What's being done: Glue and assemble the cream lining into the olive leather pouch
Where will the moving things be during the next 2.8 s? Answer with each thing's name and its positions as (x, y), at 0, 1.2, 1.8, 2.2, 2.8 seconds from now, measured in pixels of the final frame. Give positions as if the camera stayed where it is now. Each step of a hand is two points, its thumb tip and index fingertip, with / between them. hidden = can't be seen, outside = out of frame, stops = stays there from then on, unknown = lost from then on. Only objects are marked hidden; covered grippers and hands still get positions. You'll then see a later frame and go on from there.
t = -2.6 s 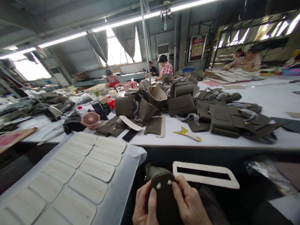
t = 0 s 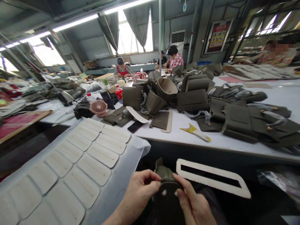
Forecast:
olive leather pouch with studded base: (168, 199) (171, 194) (171, 199) (172, 197) (175, 195)
left hand: (161, 184)/(163, 186) (166, 181)/(163, 185) (173, 184)/(176, 175) (170, 182)/(175, 173) (172, 182)/(173, 178)
right hand: (180, 192)/(172, 177) (181, 185)/(175, 177) (180, 188)/(175, 180) (179, 179)/(176, 182) (178, 183)/(176, 183)

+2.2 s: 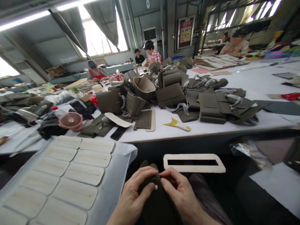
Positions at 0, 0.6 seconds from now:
left hand: (152, 184)/(157, 174) (154, 184)/(155, 180)

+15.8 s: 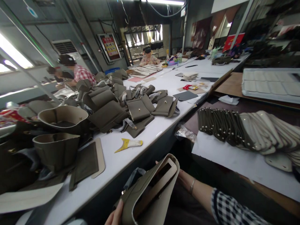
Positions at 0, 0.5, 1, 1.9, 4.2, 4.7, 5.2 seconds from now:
open olive leather pouch with handle: hidden hidden (153, 190) (146, 190) (149, 198) stops
cream slotted oval frame: hidden hidden (151, 183) (143, 182) (140, 196) stops
cream-lined rounded panel: (26, 199) (26, 199) (26, 199) (26, 199) (26, 199) outside outside

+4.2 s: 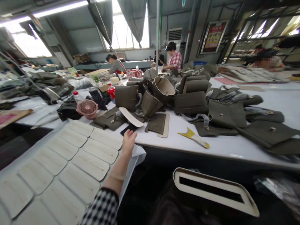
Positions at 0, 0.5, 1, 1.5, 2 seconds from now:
cream-lined rounded panel: (131, 117) (129, 104) (148, 127) (191, 201) (212, 158)
left hand: (135, 131)/(130, 129) (127, 97)/(128, 98) (157, 138)/(156, 127) (216, 189)/(226, 198) (200, 171)/(205, 170)

